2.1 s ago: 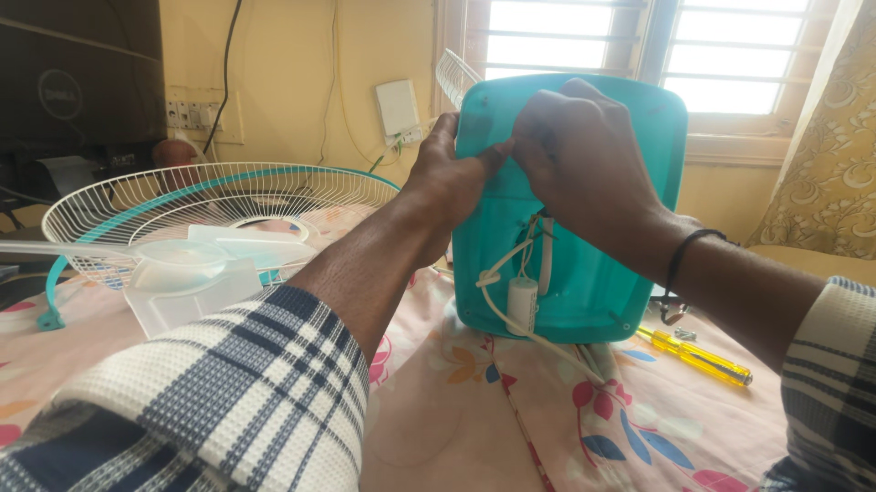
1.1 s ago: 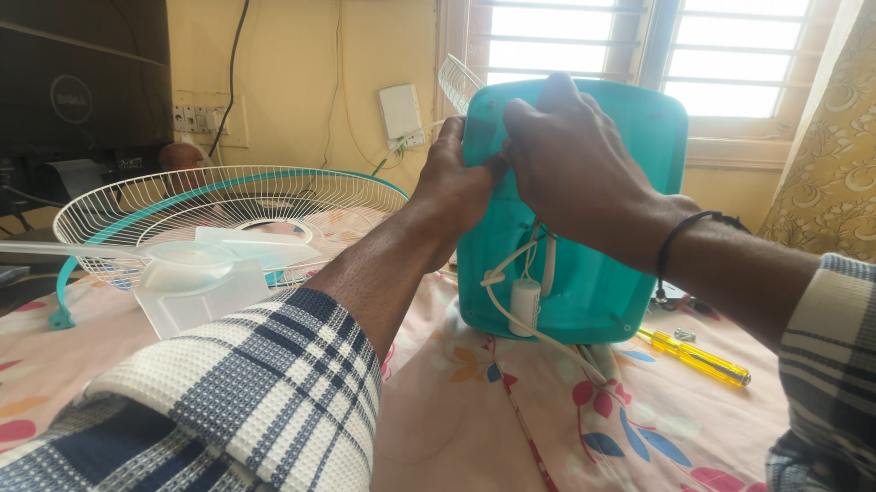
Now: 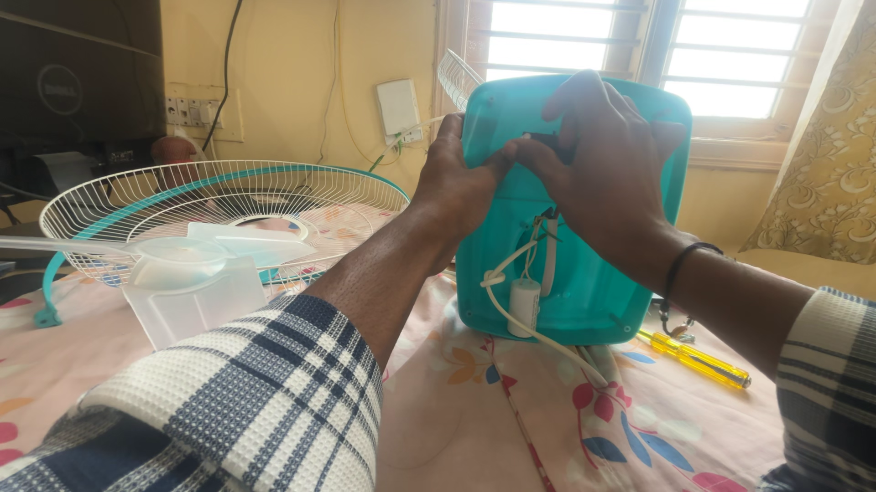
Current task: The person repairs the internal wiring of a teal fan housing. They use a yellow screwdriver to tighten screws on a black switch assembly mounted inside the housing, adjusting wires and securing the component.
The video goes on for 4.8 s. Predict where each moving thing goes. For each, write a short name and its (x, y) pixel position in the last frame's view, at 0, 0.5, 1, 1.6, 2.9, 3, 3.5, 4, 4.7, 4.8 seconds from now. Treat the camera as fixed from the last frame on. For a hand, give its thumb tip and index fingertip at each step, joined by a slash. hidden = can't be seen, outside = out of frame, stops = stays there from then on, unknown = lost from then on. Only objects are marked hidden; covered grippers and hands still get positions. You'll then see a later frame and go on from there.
left hand: (516, 144)/(491, 128) (513, 144)/(491, 125) (510, 151)/(491, 128) (514, 146)/(494, 127) (514, 148)/(490, 129) (510, 148)/(485, 126) (524, 135)/(490, 141) (518, 144)/(502, 158) (515, 163)/(495, 136) (512, 161)/(490, 132)
right hand: (516, 145)/(555, 121) (530, 155)/(531, 139) (520, 144)/(522, 144) (517, 145)/(528, 145) (543, 145)/(574, 125) (600, 125)/(625, 90) (628, 207)/(623, 155) (664, 125)/(631, 137) (626, 188)/(638, 142) (653, 187)/(648, 126)

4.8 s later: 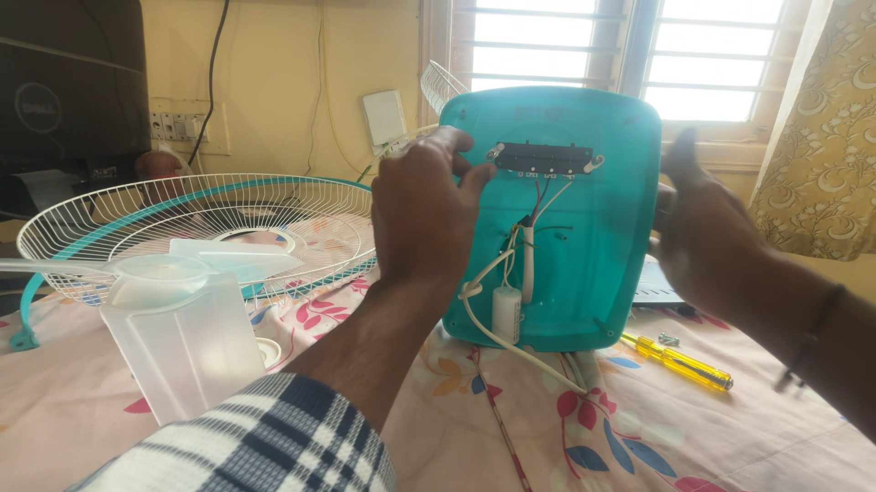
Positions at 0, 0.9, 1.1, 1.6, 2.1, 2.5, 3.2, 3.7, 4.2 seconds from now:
yellow screwdriver: (668, 355) (685, 355) (724, 314) (773, 183) (706, 209) (682, 220) (682, 216) (680, 213) (671, 203)
left hand: (490, 169)/(468, 141) (416, 140)/(401, 124) (430, 119)/(407, 104) (548, 131)/(484, 48) (542, 132)/(522, 127) (531, 150)/(518, 130) (524, 163)/(512, 133) (525, 163)/(513, 127) (524, 163)/(519, 129)
right hand: (629, 191)/(623, 131) (674, 364)/(678, 357) (714, 320)/(715, 328) (742, 192)/(730, 197) (691, 204)/(665, 192) (669, 208)/(660, 194) (666, 199)/(664, 191) (669, 197)/(667, 190) (662, 182)/(677, 204)

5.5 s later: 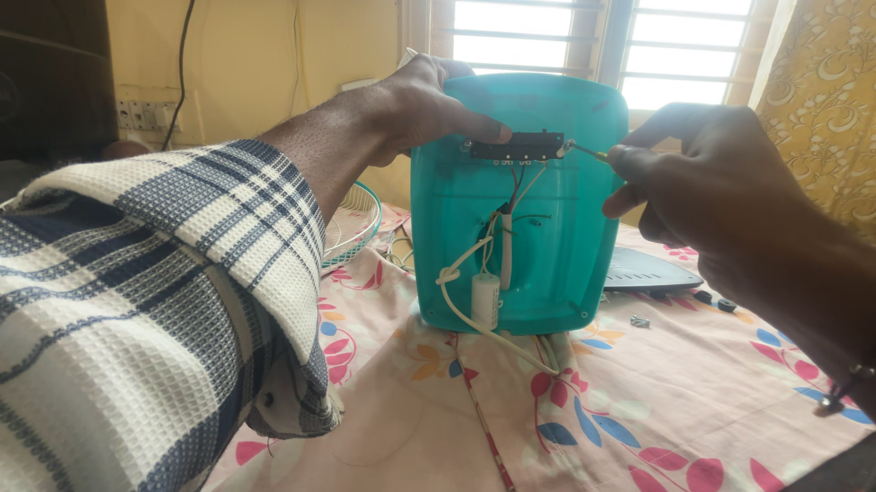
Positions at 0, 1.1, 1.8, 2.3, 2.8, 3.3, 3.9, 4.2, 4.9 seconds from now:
yellow screwdriver: (626, 163) (625, 166) (615, 161) (612, 160) (613, 152) (608, 160) stops
left hand: (498, 141)/(490, 102) (504, 118)/(444, 55) (503, 145)/(402, 117) (505, 140)/(405, 136) (507, 148)/(413, 146) (508, 148)/(410, 142) (520, 114)/(481, 66) (539, 179)/(546, 135) (531, 177)/(535, 141)
right hand: (622, 157)/(616, 153) (614, 182)/(619, 167) (604, 182)/(607, 164) (596, 165)/(598, 151) (593, 152)/(605, 154) (604, 151)/(597, 173) (606, 166)/(621, 159) (601, 170)/(618, 163) (597, 170)/(614, 161)

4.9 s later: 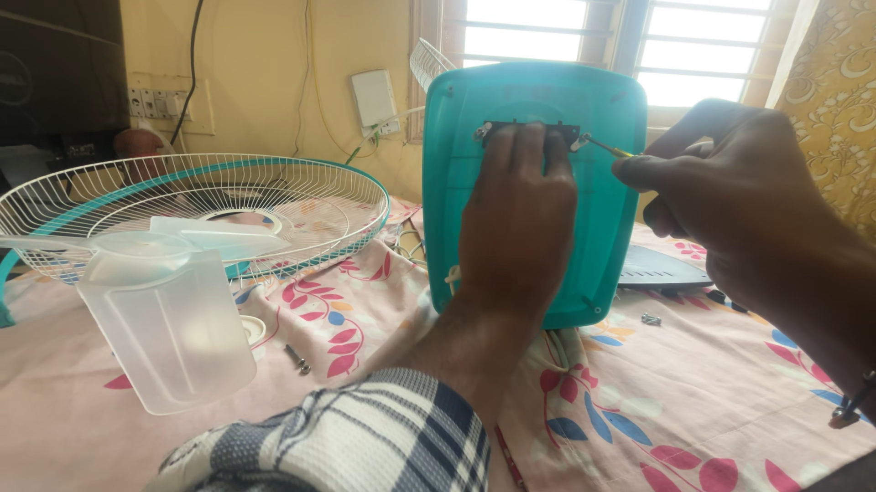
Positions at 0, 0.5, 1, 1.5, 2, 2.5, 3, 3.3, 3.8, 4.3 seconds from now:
yellow screwdriver: (634, 159) (640, 153) (651, 160) (651, 157) (660, 149) (659, 138) (659, 149) (656, 146) (636, 135) (638, 124)
left hand: (552, 174)/(558, 137) (561, 213)/(544, 137) (548, 218)/(548, 142) (537, 221)/(544, 139) (532, 217)/(543, 139) (534, 221)/(543, 140) (532, 222)/(542, 140) (532, 223)/(542, 140) (529, 212)/(538, 142) (531, 209)/(541, 141)
right hand: (622, 169)/(639, 160) (614, 146)/(637, 146) (635, 176)/(657, 159) (631, 178)/(633, 140) (665, 126)/(666, 151) (664, 141)/(662, 150) (680, 148)/(677, 146) (670, 149)/(673, 145) (624, 136)/(653, 147) (635, 129)/(651, 132)

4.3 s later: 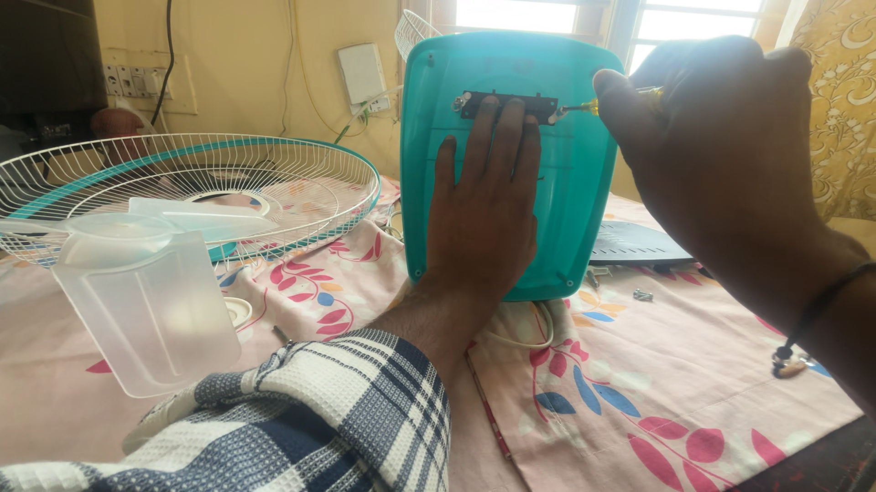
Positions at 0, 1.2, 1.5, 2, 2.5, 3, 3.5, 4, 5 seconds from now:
yellow screwdriver: (621, 102) (619, 106) (622, 108) (620, 114) (622, 125) (612, 115) (624, 124) (631, 116) (616, 127)
right hand: (619, 107)/(635, 111) (599, 115)/(628, 86) (642, 117)/(642, 117) (629, 100)/(642, 139) (585, 139)/(623, 110) (601, 108)/(638, 122) (621, 110)/(640, 143) (588, 131)/(624, 112) (603, 134)/(634, 132)

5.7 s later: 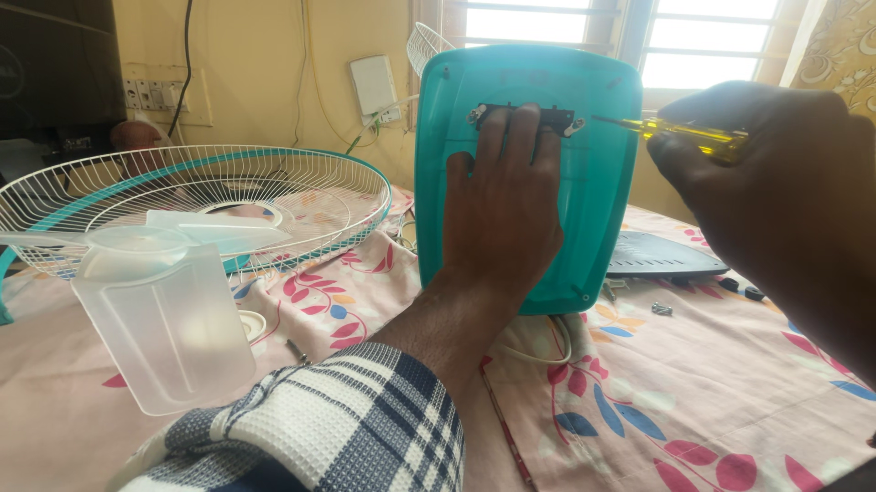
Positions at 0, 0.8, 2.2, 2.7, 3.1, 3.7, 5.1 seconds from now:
yellow screwdriver: (668, 131) (658, 133) (635, 111) (641, 105) (637, 123) (633, 132) (630, 128)
right hand: (662, 139)/(671, 130) (649, 141)/(659, 126) (639, 94)/(665, 95) (620, 120)/(652, 105) (626, 122)/(666, 118) (626, 122)/(637, 131) (625, 124)/(642, 140)

